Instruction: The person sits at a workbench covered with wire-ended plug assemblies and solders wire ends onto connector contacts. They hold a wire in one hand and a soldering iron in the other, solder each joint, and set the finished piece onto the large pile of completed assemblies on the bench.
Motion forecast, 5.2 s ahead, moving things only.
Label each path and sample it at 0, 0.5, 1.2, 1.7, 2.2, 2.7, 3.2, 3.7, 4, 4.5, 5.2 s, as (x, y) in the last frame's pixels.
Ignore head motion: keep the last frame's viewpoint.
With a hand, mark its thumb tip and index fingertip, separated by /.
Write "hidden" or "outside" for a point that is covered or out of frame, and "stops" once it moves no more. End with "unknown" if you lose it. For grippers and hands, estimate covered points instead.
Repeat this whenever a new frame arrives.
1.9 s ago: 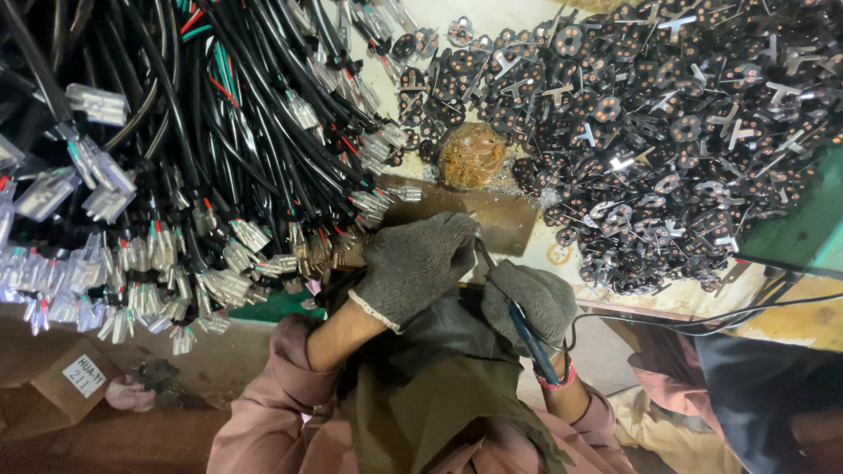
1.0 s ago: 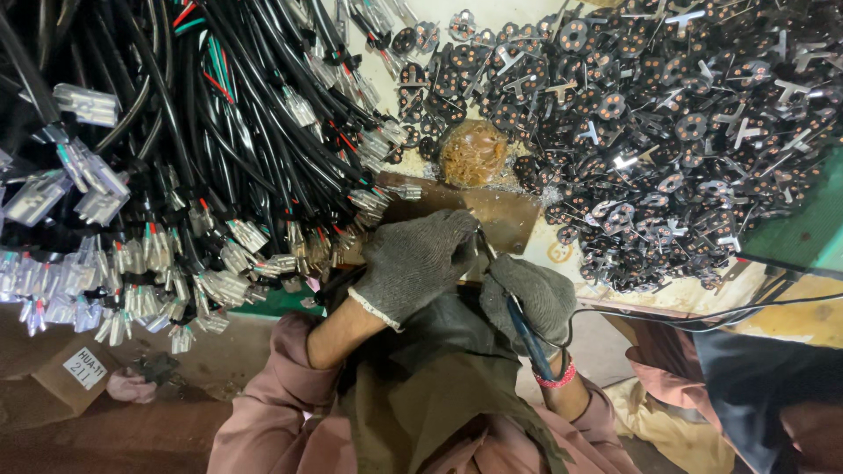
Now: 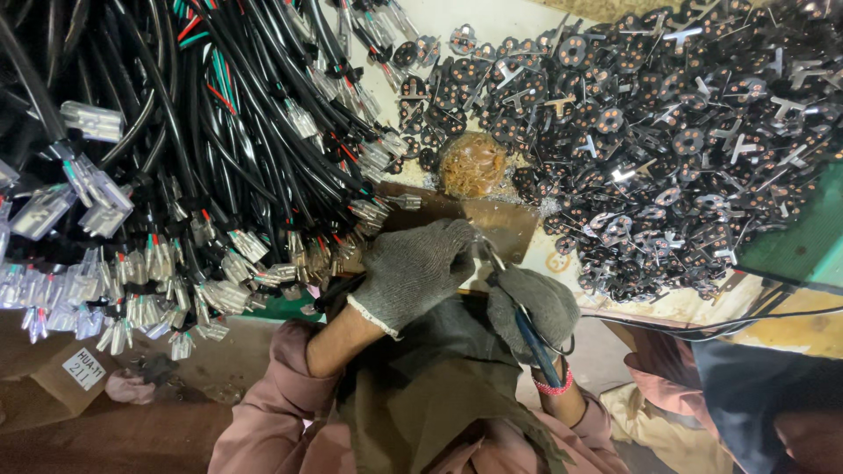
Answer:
blue-handled soldering iron: (527, 327) (525, 321) (581, 348) (515, 304) (509, 310) (536, 309) (547, 298) (544, 311) (546, 302) (531, 309) (519, 300)
black cable with red and green wires and contact disc: (472, 246) (474, 243) (469, 244) (471, 247) (463, 252) (466, 246) (471, 247) (462, 237) (419, 126) (445, 226) (475, 244)
left hand: (469, 262)/(468, 239) (471, 254)/(463, 240) (460, 249)/(455, 245) (477, 262)/(463, 244) (450, 250)/(448, 241) (460, 276)/(462, 264) (467, 270)/(472, 264) (461, 250)/(453, 247) (442, 170)/(438, 162) (446, 254)/(443, 243) (466, 254)/(460, 240)
right hand: (492, 294)/(506, 281) (492, 288)/(505, 274) (512, 271)/(538, 257) (484, 248)/(515, 236) (467, 292)/(489, 262) (492, 278)/(527, 260) (487, 267)/(498, 248) (512, 270)/(540, 260) (512, 257)/(549, 251) (498, 253)/(524, 252) (480, 263)/(509, 242)

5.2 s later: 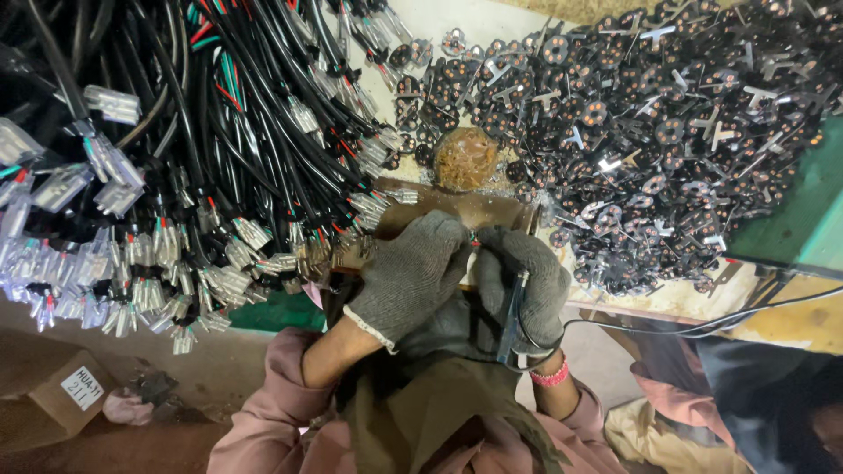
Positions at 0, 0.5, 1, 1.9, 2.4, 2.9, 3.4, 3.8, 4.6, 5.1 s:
blue-handled soldering iron: (516, 298) (515, 294) (529, 331) (522, 321) (527, 323) (516, 331) (522, 320) (524, 326) (569, 336) (530, 275)
black cable with red and green wires and contact disc: (472, 244) (473, 242) (471, 241) (471, 242) (472, 244) (472, 245) (473, 240) (472, 244) (441, 227) (445, 227)
left hand: (464, 254)/(457, 241) (465, 256)/(460, 233) (465, 246)/(460, 235) (469, 255)/(465, 239) (469, 258)/(467, 238) (468, 273)/(468, 244) (474, 256)/(469, 238) (472, 266)/(468, 244) (441, 245)/(438, 237) (437, 238)/(432, 234)
right hand: (477, 263)/(505, 240) (472, 255)/(501, 234) (500, 288)/(512, 273) (492, 291)/(504, 276) (492, 292)/(503, 277) (484, 299)/(495, 282) (490, 292)/(504, 276) (490, 299)/(504, 285) (549, 305)/(534, 299) (495, 234)/(511, 213)

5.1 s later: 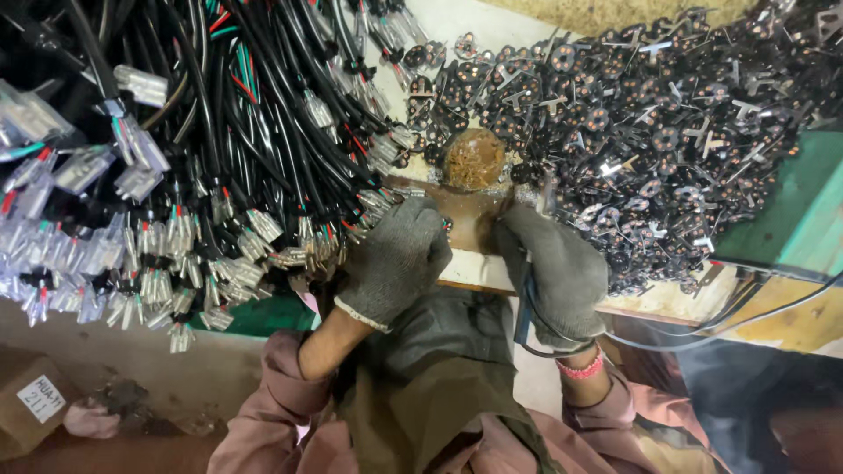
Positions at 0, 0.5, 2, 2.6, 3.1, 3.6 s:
blue-handled soldering iron: (531, 274) (510, 295) hidden (548, 314) (531, 323) (522, 314)
black cable with red and green wires and contact disc: (444, 228) (442, 228) outside outside outside hidden
black cable with red and green wires: hidden hidden hidden (175, 173) (336, 226) (457, 265)
left hand: (437, 239)/(433, 234) (437, 245)/(433, 232) (446, 303)/(457, 273) (368, 262)/(362, 249) (450, 301)/(452, 279) (446, 279)/(451, 261)
right hand: (496, 235)/(514, 214) (487, 273)/(487, 253) (494, 267)/(513, 259) (498, 272)/(513, 262) (518, 263)/(538, 250) (479, 282)/(512, 256)

